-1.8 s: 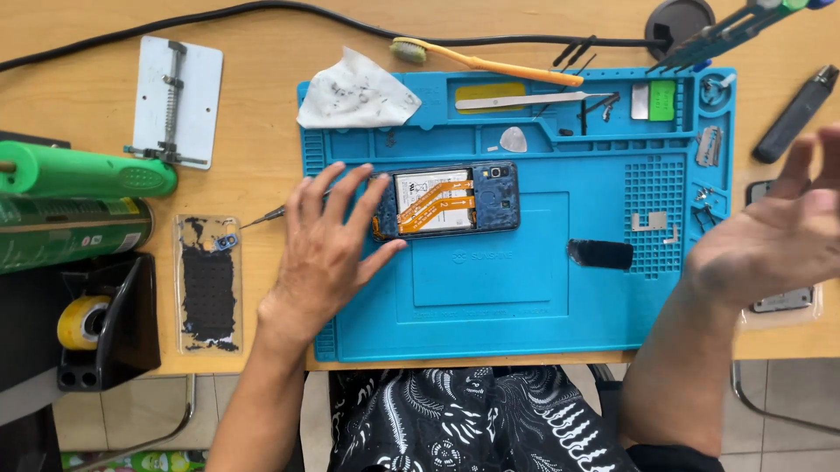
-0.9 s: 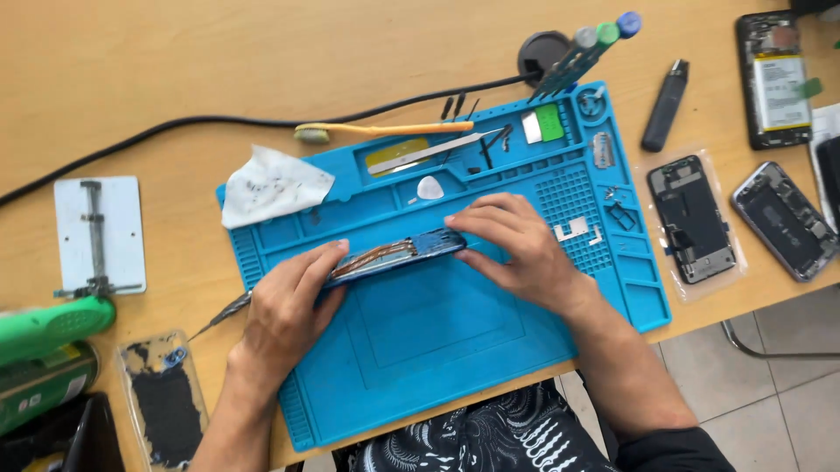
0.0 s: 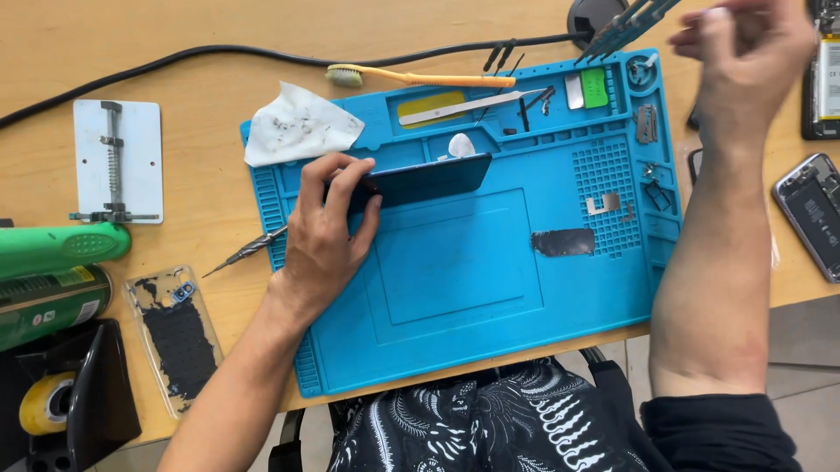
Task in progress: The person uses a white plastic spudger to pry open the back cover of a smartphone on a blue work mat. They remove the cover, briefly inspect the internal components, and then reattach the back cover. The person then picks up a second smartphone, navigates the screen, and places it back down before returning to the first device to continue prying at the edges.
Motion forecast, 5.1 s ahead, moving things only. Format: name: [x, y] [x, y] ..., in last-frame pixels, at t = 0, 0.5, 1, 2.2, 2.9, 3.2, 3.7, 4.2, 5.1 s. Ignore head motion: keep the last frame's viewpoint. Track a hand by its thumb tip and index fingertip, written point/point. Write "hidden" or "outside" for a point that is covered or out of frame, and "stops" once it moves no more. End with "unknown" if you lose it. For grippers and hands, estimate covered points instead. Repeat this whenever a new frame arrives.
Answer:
blue smartphone with back cover removed: [413, 184] [408, 183] [405, 182] [418, 183] [417, 183] [417, 192] [446, 231] [458, 261] [445, 267]
small blue push pin: [530, 110] [464, 151] [458, 154] hidden hidden [617, 53] stops
left hand: [376, 194]/[368, 163] [373, 198]/[377, 170] [373, 198]/[379, 170] [377, 194]/[374, 164] [377, 194]/[375, 163] [373, 199]/[377, 181] [381, 245]/[387, 224] [393, 240]/[392, 235] [388, 226]/[395, 216]
right hand: [717, 12]/[716, 10] [473, 152]/[468, 146] [467, 155]/[458, 148] [655, 25]/[660, 19] [627, 47]/[642, 31] [587, 117]/[584, 108] [455, 274]/[440, 187] [480, 238]/[411, 225] [480, 238]/[399, 229]

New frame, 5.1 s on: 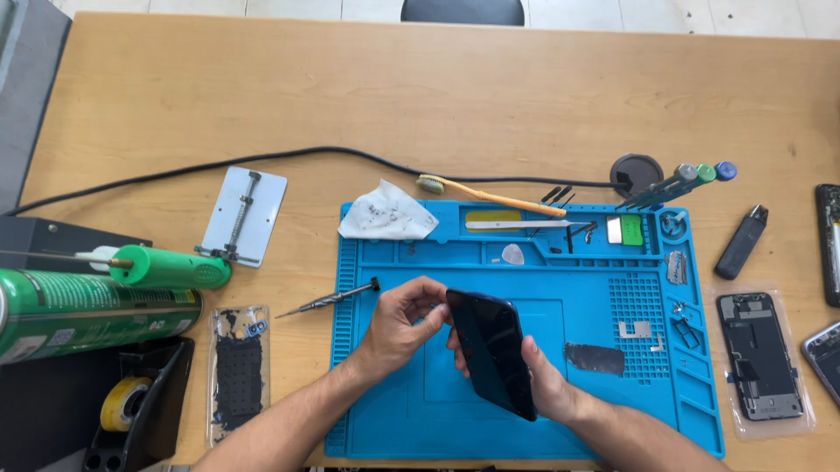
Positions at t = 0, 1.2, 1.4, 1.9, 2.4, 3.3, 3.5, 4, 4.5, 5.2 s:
blue smartphone with back cover removed: [491, 354] [490, 375] [493, 342] [491, 335] [490, 334] [483, 356] [485, 355] [540, 342] [542, 319] [533, 317]
dark SIM card tray: hidden [462, 326] [454, 308] [445, 302] [443, 294] [454, 261] [457, 254] stops
left hand: [447, 308]/[454, 300] [433, 295]/[449, 285] [434, 300]/[445, 305] [441, 292]/[436, 303] [435, 281]/[434, 288] [462, 250]/[465, 257] [436, 264]/[435, 247] [499, 425]/[485, 303] [524, 397]/[509, 284] [520, 394]/[504, 286]
right hand: [529, 335]/[455, 312] [519, 423]/[472, 340] [467, 392]/[464, 324] [456, 368]/[460, 309] [456, 371]/[459, 308] [463, 396]/[449, 344] [476, 394]/[451, 348] [547, 409]/[563, 302] [549, 370]/[580, 266] [552, 358]/[564, 269]

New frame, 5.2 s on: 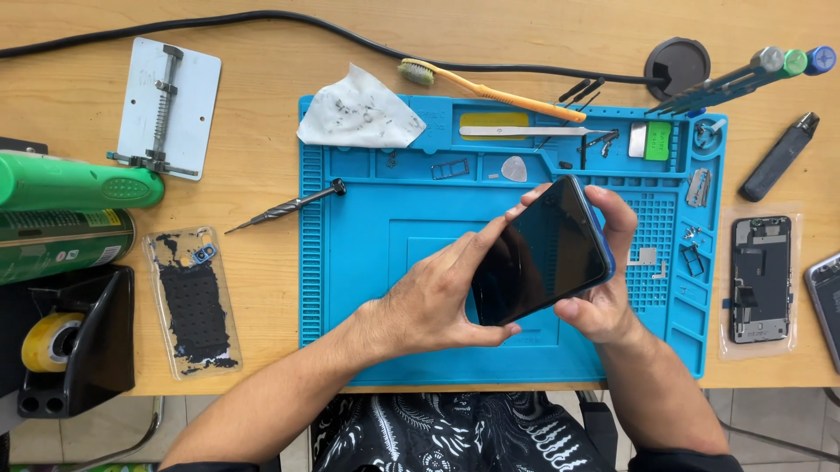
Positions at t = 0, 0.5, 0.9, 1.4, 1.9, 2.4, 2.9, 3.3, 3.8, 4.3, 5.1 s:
blue smartphone with back cover removed: [542, 252] [463, 230] [435, 230] [484, 261] [472, 261] stops
white plastic prying pick: [514, 169] [514, 169] [514, 169] [514, 169] [523, 191] [533, 215] [545, 243] [541, 243] [540, 243] [527, 270] hidden
left hand: [516, 332]/[507, 212] [423, 263]/[415, 190] [395, 259]/[396, 187] [417, 252]/[469, 229] [397, 238]/[462, 231] [419, 252]/[462, 231] [451, 257]/[452, 241] stops
right hand: [564, 304]/[592, 195] [832, 271]/outside [509, 367]/[517, 333] [516, 353]/[519, 326] [532, 167]/[497, 156] [521, 175]/[521, 162] [552, 253]/[549, 252] [550, 247]/[547, 246] [548, 246]/[545, 245] [532, 261]/[532, 262] [515, 240]/[505, 241]

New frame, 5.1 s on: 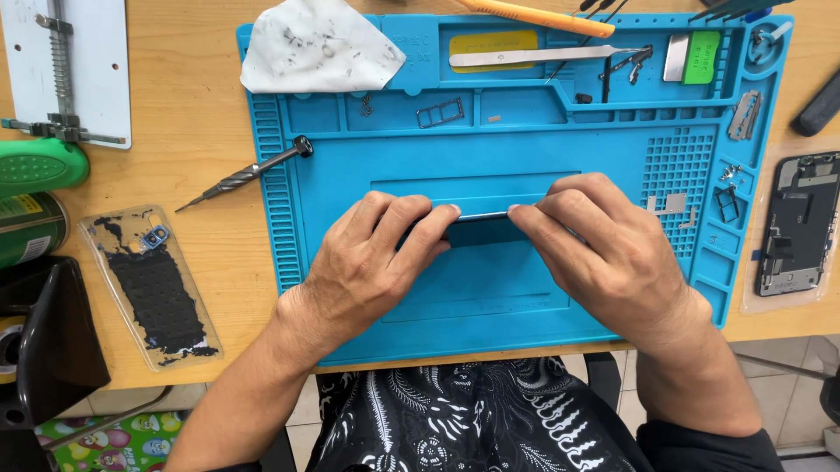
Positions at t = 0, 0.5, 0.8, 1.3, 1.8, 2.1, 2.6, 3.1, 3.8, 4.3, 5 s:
blue smartphone with back cover removed: [479, 229] [475, 228] [478, 234] [482, 233] [483, 231] [482, 231] [480, 237] [480, 240] [470, 241] [469, 240] [510, 241]
white plastic prying pick: hidden hidden hidden [571, 207] [568, 210] [544, 224] [518, 233] [508, 238] [466, 252] [460, 243] hidden
left hand: [449, 231]/[449, 208] [450, 236]/[446, 203] [451, 241]/[452, 208] [451, 232]/[456, 215] [451, 228]/[455, 211] [450, 235]/[453, 214] [446, 232]/[455, 219] stops
right hand: [530, 207]/[518, 210] [536, 197]/[511, 203] [529, 209]/[510, 203] [571, 218]/[563, 222] [575, 212]/[565, 217] [556, 219]/[549, 223] [530, 227]/[523, 228] [513, 233]/[512, 237] [475, 239]/[465, 246] [492, 252]/[470, 243] [502, 270]/[494, 257]

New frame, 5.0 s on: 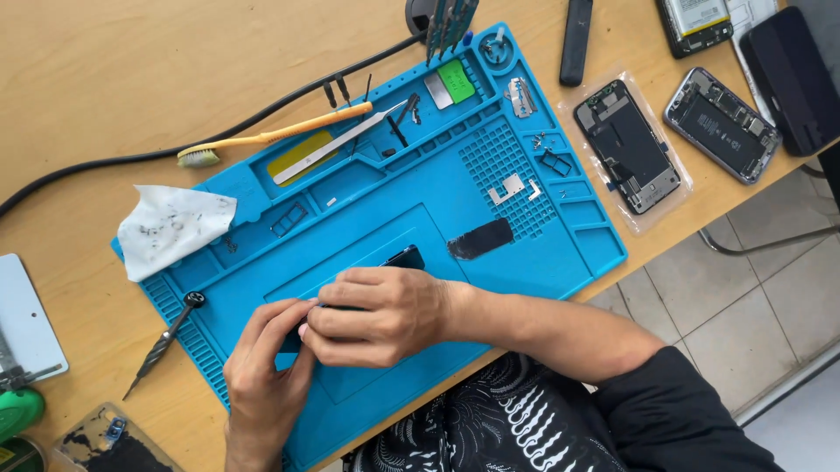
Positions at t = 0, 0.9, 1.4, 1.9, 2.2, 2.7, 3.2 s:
black smartphone with purple screen: [791, 81] [791, 81] [791, 81] [808, 79] stops
left hand: [309, 323]/[312, 305] [318, 308]/[299, 276] [317, 304]/[298, 272] [318, 307]/[299, 272] stops
right hand: [308, 337]/[312, 326] [674, 191]/[663, 160] unknown

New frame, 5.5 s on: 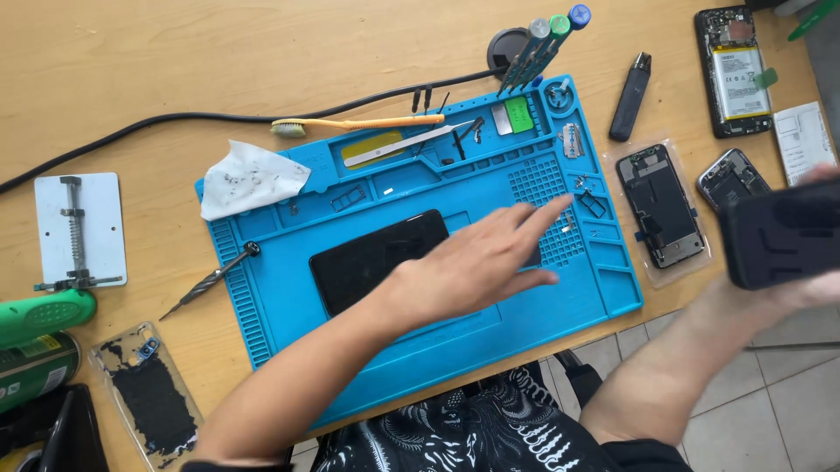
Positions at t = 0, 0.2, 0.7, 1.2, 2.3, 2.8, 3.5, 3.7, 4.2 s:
black smartphone with purple screen: [790, 233] [709, 191] [648, 156] [646, 147] [651, 126] [643, 127] [642, 126] [642, 123] [630, 129]
left hand: [547, 281]/[557, 199] [618, 267]/[629, 162] [584, 244]/[594, 154] [586, 238]/[589, 152] [610, 219]/[593, 126] [618, 218]/[607, 113] [603, 219]/[614, 133] [602, 190]/[605, 108] [594, 167]/[597, 91]
right hand: outside [801, 185]/[768, 123] [675, 157]/[661, 111] [696, 154]/[654, 114] [706, 174]/[652, 109] [702, 171]/[646, 109] [617, 195]/[652, 132] [617, 198]/[656, 133] [627, 180]/[636, 129]

